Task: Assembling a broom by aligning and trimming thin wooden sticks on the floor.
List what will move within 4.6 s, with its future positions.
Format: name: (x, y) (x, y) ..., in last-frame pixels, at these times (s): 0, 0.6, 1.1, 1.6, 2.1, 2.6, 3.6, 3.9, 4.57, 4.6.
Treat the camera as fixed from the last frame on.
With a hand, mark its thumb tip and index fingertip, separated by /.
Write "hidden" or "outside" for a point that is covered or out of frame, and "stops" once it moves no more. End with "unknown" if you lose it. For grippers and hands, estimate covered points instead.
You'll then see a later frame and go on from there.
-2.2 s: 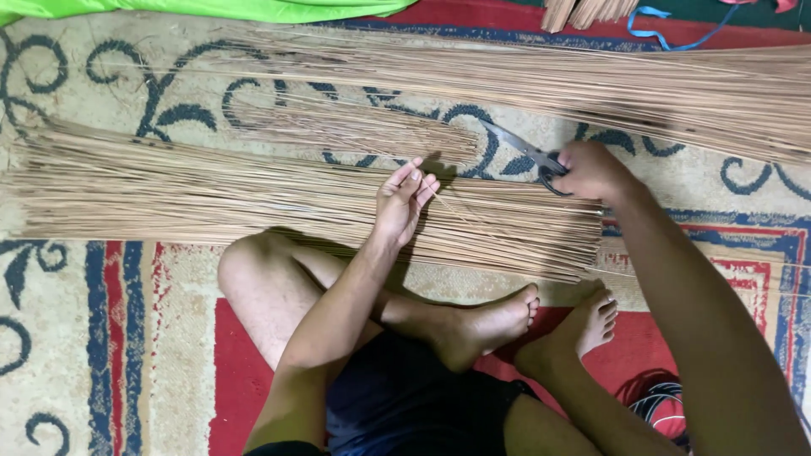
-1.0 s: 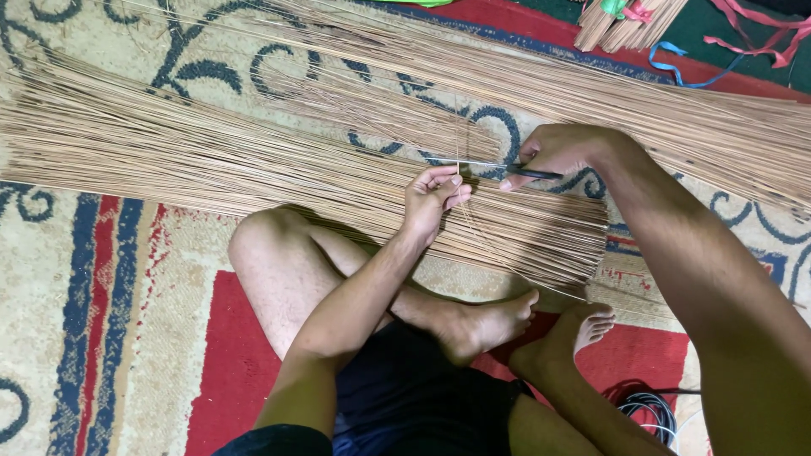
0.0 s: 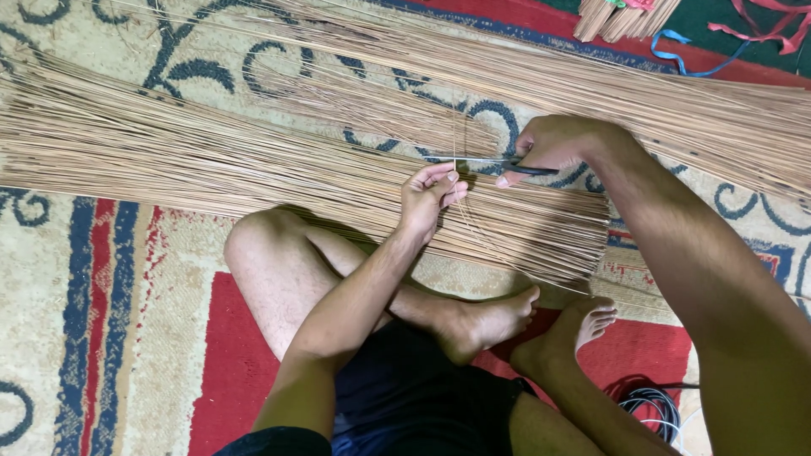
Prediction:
black-handled scissors: (501, 162) (501, 160) (502, 160) (487, 160) (478, 148) (547, 144) stops
few thin wooden sticks: (507, 260) (509, 260) (509, 261) (518, 260) (530, 259) (563, 250) (640, 276) (644, 285) (611, 260) (608, 259)
left hand: (454, 173)/(453, 165) (453, 173)/(454, 164) (454, 174)/(455, 164) (442, 174)/(443, 164) (436, 173)/(434, 164) (432, 170)/(435, 159) (387, 161)/(340, 142) (461, 226)/(472, 222) (473, 236)/(473, 227) (478, 237)/(478, 230)
right hand: (503, 182)/(535, 175) (506, 181)/(539, 171) (504, 181)/(540, 172) (488, 181)/(524, 166) (483, 174)/(505, 163) (565, 170)/(570, 151) (505, 222)/(495, 216) (487, 237)/(482, 232) (507, 238)/(504, 236) (504, 238)/(500, 236)

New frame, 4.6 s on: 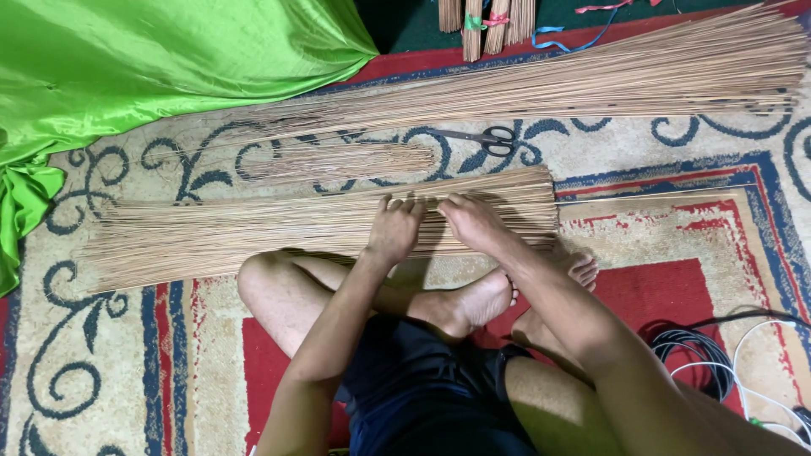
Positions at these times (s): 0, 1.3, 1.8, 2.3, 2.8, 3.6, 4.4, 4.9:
few thin wooden sticks: (535, 203) (440, 199) (408, 197) (362, 199) (353, 195) hidden hidden hidden
left hand: (420, 220)/(420, 216) (391, 222)/(392, 216) (390, 211)/(395, 211) (397, 207)/(396, 209) (393, 205)/(393, 200) (404, 204)/(394, 185) (325, 143)/(327, 146) (325, 143)/(327, 132)
right hand: (446, 217)/(444, 216) (464, 210)/(461, 208) (484, 201)/(476, 195) (483, 197)/(483, 196) (503, 182)/(502, 180) (550, 166)/(552, 160) (386, 140)/(387, 133) (382, 139)/(382, 133)

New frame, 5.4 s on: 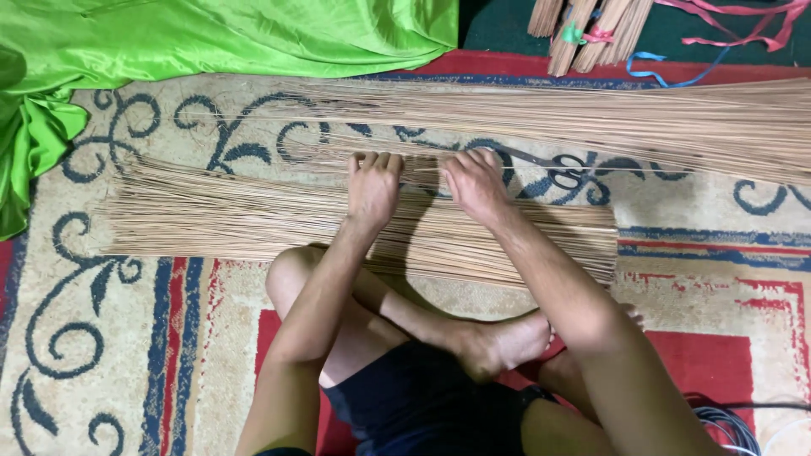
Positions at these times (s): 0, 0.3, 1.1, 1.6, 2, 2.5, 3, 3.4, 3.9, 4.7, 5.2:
few long thin wooden sticks: (424, 157) (434, 206) (485, 219) (478, 220) (467, 226) (417, 220) (406, 218) (406, 214) (406, 210) (413, 215) (414, 217)
left hand: (405, 180)/(398, 171) (373, 209)/(369, 210) (426, 227)/(423, 226) (438, 226)/(436, 229) (466, 243)/(466, 238) (450, 235)/(446, 234) (466, 227)/(470, 228) (495, 236)/(495, 236) (496, 233)/(493, 232) (478, 221)/(479, 217) (489, 216)/(489, 218)
right hand: (443, 173)/(444, 167) (498, 211)/(501, 209) (535, 233)/(537, 229) (533, 237)/(536, 233) (512, 241)/(513, 237) (541, 238)/(542, 234) (580, 235)/(580, 230) (600, 246)/(602, 238) (597, 244)/(599, 238) (641, 223)/(643, 211) (636, 211)/(655, 198)

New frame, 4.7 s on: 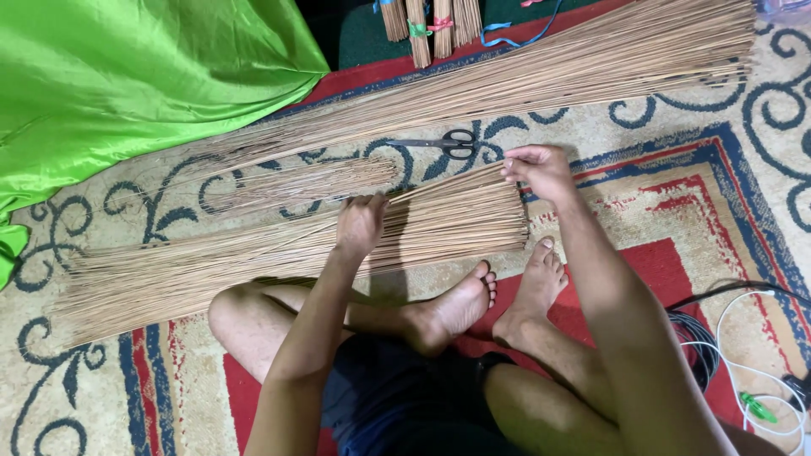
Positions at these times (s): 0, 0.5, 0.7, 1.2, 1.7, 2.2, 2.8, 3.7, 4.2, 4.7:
few long thin wooden sticks: (317, 222) (315, 222) (316, 221) (318, 220) (315, 225) (338, 225) (366, 216) (391, 214) (411, 212) (440, 215)
left hand: (385, 210)/(385, 207) (381, 201)/(384, 203) (382, 200)/(387, 204) (386, 199)/(390, 200) (391, 201)/(395, 204) (405, 213)/(405, 219) (371, 225)/(370, 228) (372, 232)/(380, 234) (368, 236)/(373, 231) (385, 236)/(393, 236)
right hand: (509, 165)/(508, 154) (503, 156)/(518, 140) (505, 154)/(521, 139) (509, 155)/(520, 142) (513, 157)/(523, 146) (444, 180)/(438, 161) (455, 212)/(444, 207) (435, 226)/(429, 219) (450, 218)/(445, 213) (429, 225)/(422, 222)

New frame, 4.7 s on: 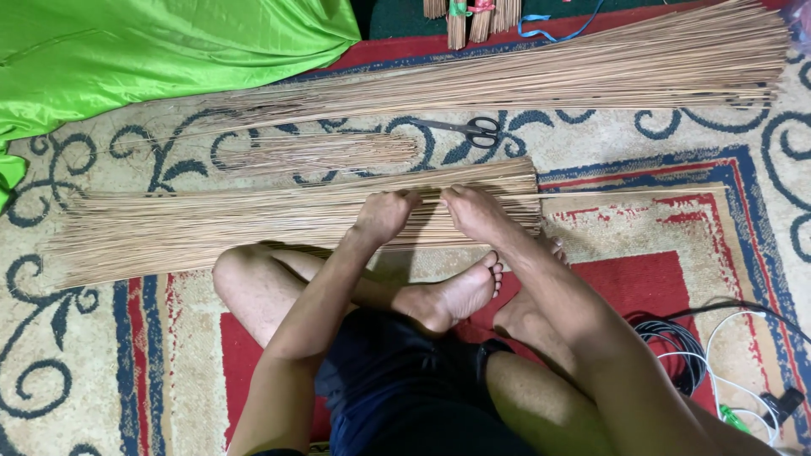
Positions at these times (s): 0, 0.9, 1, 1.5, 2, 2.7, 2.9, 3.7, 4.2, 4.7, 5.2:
black-handled scissors: (465, 129) (465, 129) (465, 129) (465, 129) (465, 129) (465, 129) (465, 129) (465, 129) (465, 133) (423, 138) (388, 128)
few long thin wooden sticks: (463, 198) (505, 193) (507, 193) (521, 203) (526, 221) (515, 212) (513, 212) (524, 190) (496, 188) (463, 189) (456, 190)
left hand: (403, 212)/(411, 213) (387, 210)/(394, 209) (386, 209)/(392, 209) (416, 210)/(421, 208) (399, 223)/(398, 228) (377, 209)/(378, 213) (351, 194)/(348, 197) (394, 171)/(402, 158) (381, 169)/(390, 159) (370, 162)/(380, 152) (374, 164)/(382, 151)
right hand: (450, 206)/(443, 202) (484, 201)/(475, 195) (487, 203)/(480, 200) (457, 211)/(449, 209) (444, 227)/(436, 228) (418, 214)/(412, 217) (418, 205)/(416, 209) (426, 177)/(420, 187) (477, 149)/(482, 138) (431, 165)/(447, 147) (400, 141)/(422, 128)

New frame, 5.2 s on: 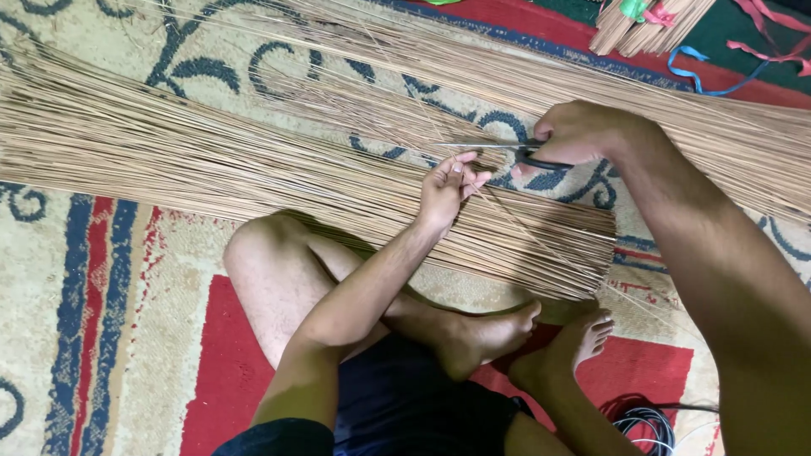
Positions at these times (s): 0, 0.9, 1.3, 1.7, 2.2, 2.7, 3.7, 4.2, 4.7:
black-handled scissors: (509, 147) (504, 145) (499, 146) (496, 145) (489, 146) (503, 125) (552, 154) stops
few long thin wooden sticks: (545, 241) (536, 249) (534, 253) (533, 252) (534, 250) (545, 268) (609, 295) (630, 320) (611, 302)
left hand: (456, 166)/(473, 155) (463, 167)/(478, 161) (465, 166)/(482, 162) (466, 166)/(482, 162) (465, 169)/(478, 164) (457, 171)/(471, 169) (392, 144)/(407, 133) (444, 191)/(441, 166) (443, 221)/(437, 217)
right hand: (522, 173)/(551, 165) (514, 167)/(540, 159) (512, 167)/(536, 158) (507, 167)/(531, 154) (499, 167)/(522, 147) (537, 146)/(543, 151) (516, 229)/(504, 233) (522, 250)/(514, 246) (538, 272)/(530, 263)

